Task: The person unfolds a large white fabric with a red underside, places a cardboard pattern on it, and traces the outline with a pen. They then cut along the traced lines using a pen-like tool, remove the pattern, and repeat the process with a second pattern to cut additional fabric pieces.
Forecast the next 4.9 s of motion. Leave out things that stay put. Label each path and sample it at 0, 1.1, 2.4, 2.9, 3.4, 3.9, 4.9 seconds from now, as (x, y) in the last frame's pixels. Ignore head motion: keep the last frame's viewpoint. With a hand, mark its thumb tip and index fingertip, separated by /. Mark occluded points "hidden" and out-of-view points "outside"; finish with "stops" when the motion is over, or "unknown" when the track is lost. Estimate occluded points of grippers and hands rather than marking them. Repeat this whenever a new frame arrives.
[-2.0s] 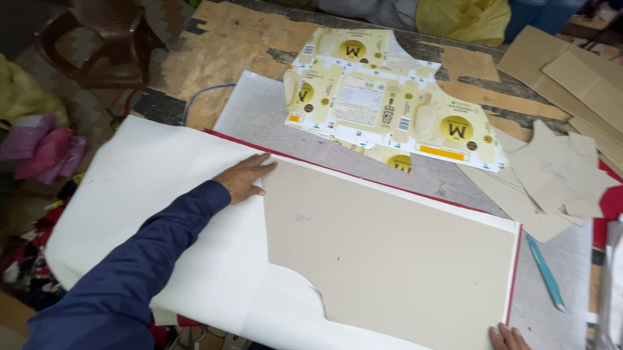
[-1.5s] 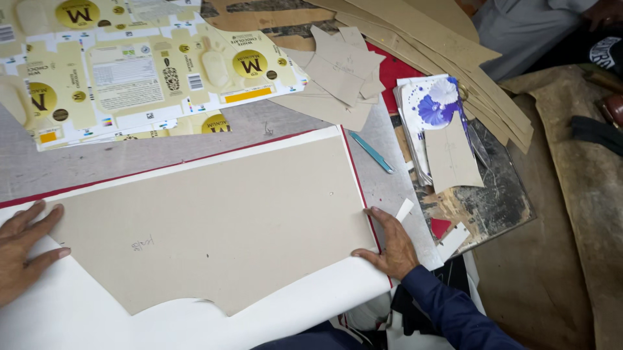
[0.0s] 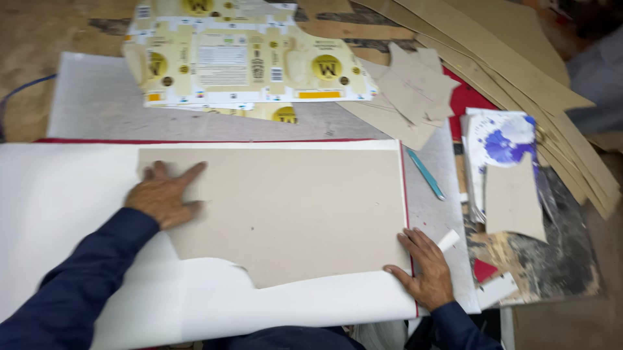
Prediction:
large beige cardboard pattern: (282, 209) (281, 193) (281, 193) (281, 193) (281, 193) (281, 193) (268, 210)
teal pen-like cutter: (425, 174) (401, 196) (144, 141) (154, 98) (273, 142) (390, 185) (415, 172)
left hand: (201, 209)/(200, 164) (233, 238)/(210, 160) (231, 242)/(213, 163) (231, 240)/(211, 163) (235, 240)/(198, 182) (237, 239)/(207, 165) (242, 244)/(215, 168)
right hand: (386, 270)/(401, 238) (404, 196)/(406, 197) (149, 165)/(134, 171) (164, 117)/(150, 120) (155, 146)/(145, 141) (377, 178)/(380, 167) (407, 162)/(405, 151)

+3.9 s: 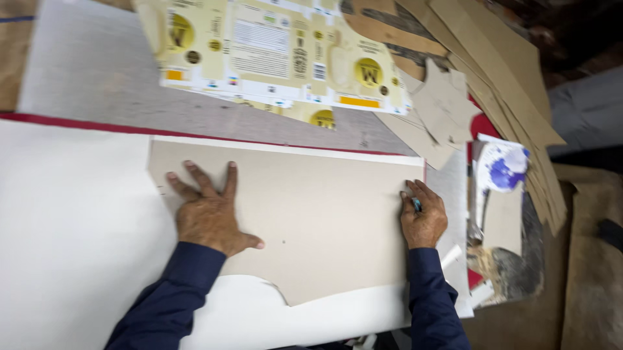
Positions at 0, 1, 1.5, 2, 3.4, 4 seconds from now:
large beige cardboard pattern: (297, 216) (299, 221) (302, 219) (305, 224) (319, 225) (319, 225)
teal pen-like cutter: (415, 202) (439, 192) (433, 263) (432, 262) (326, 179) hidden
left hand: (263, 249)/(229, 163) (266, 253)/(235, 165) (264, 254)/(237, 165) (266, 254)/(237, 165) (258, 249)/(221, 156) (256, 253)/(207, 180)
right hand: (403, 194)/(407, 184) (435, 183)/(432, 172) (420, 261)/(421, 242) (418, 258)/(424, 238) (327, 188)/(321, 171) (181, 137)/(170, 132)

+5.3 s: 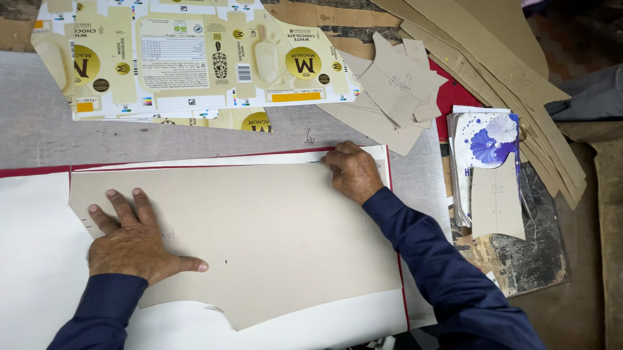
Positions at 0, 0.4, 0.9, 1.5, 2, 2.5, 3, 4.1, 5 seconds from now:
teal pen-like cutter: (326, 161) (388, 159) (365, 138) (428, 133) (398, 256) (390, 255) (409, 241) (401, 297) (382, 282)
long white and red fabric strip: (248, 158) (248, 158) (255, 155) (352, 149) hidden hidden hidden hidden hidden
short white and red fabric strip: hidden hidden hidden hidden hidden hidden hidden (393, 220) outside
left hand: (206, 269)/(136, 191) (205, 268)/(135, 191) (203, 272)/(136, 188) (201, 271)/(136, 187) (203, 267)/(141, 188) (311, 250)/(326, 210) (364, 256)/(376, 171) stops
right hand: (331, 165)/(326, 162) (392, 162)/(390, 160) (370, 156)/(370, 138) (410, 132)/(420, 127) (386, 269)/(390, 248) (374, 273)/(382, 254) (407, 231)/(405, 217) (397, 299)/(399, 282) (452, 292)/(443, 287)

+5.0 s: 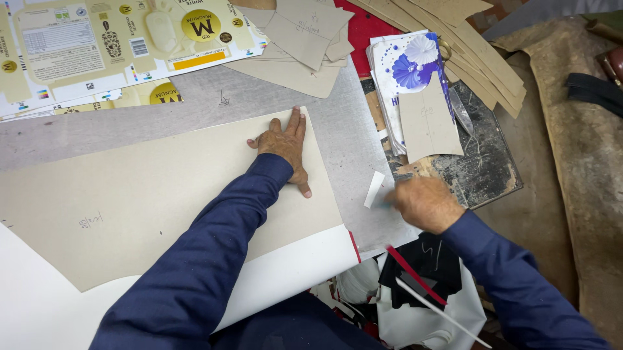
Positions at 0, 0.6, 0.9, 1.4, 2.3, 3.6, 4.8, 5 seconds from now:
teal pen-like cutter: (326, 222) (313, 216) (312, 207) (336, 193) (25, 213) (122, 300) (137, 273) (165, 279)
left hand: (304, 201)/(300, 117) (299, 193)/(300, 116) (200, 198)/(218, 157) (32, 202)/(78, 161) (78, 169)/(80, 155) (80, 217)/(97, 164) (91, 248)/(88, 160) (90, 250)/(88, 159)
right hand: (395, 216)/(388, 214) (310, 228)/(312, 199) (305, 218)/(317, 209) (326, 217)/(343, 203) (21, 218)/(16, 202) (118, 308)/(110, 282) (134, 276)/(109, 276) (159, 273)/(136, 269)

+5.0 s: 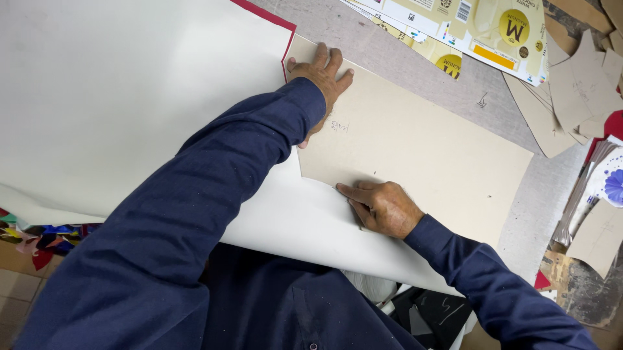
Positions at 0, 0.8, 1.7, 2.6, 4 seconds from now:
teal pen-like cutter: (356, 212) (367, 232) (369, 247) (382, 260) (404, 250)
left hand: (301, 142)/(352, 70) (299, 146)/(350, 72) (299, 148)/(351, 73) (294, 150)/(347, 74) (360, 227)/(396, 155)
right hand: (353, 204)/(337, 186) (363, 232)/(358, 213) (364, 246)/(362, 225) (382, 266)/(374, 253) (385, 244)/(369, 236)

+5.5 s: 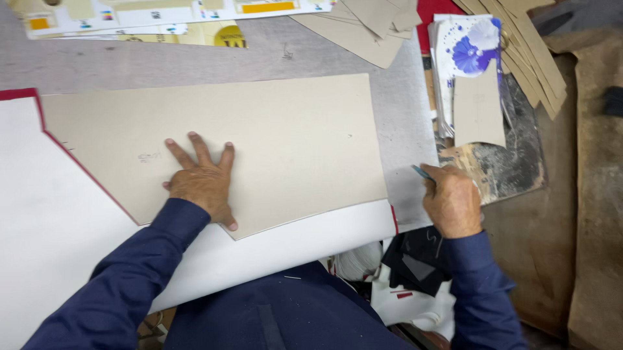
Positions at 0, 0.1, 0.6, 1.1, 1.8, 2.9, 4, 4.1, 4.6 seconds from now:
large beige cardboard pattern: (234, 151) (234, 151) (251, 148) (165, 72) outside stops
teal pen-like cutter: (423, 174) (382, 183) (354, 185) (361, 183) (363, 186) (360, 196) (335, 159) (341, 153) (343, 157)
shaped white fabric panel with red underside: hidden hidden hidden (32, 161) (32, 161) (304, 138) (291, 118) stops
yellow Magnum-printed cardboard pattern: (165, 12) (165, 12) (165, 12) (165, 12) (165, 12) (165, 12) (165, 12) outside outside
left hand: (232, 232)/(228, 143) (232, 231)/(227, 141) (91, 153)/(45, 145) outside outside (330, 92)/(325, 86) (97, 20)/outside outside outside
right hand: (428, 189)/(426, 177) (368, 183)/(383, 163) (343, 173)/(361, 160) (350, 163)/(372, 153) (353, 176)/(374, 164) (350, 187)/(370, 169) (308, 163)/(317, 158) (313, 161)/(320, 164) (316, 165)/(323, 164)

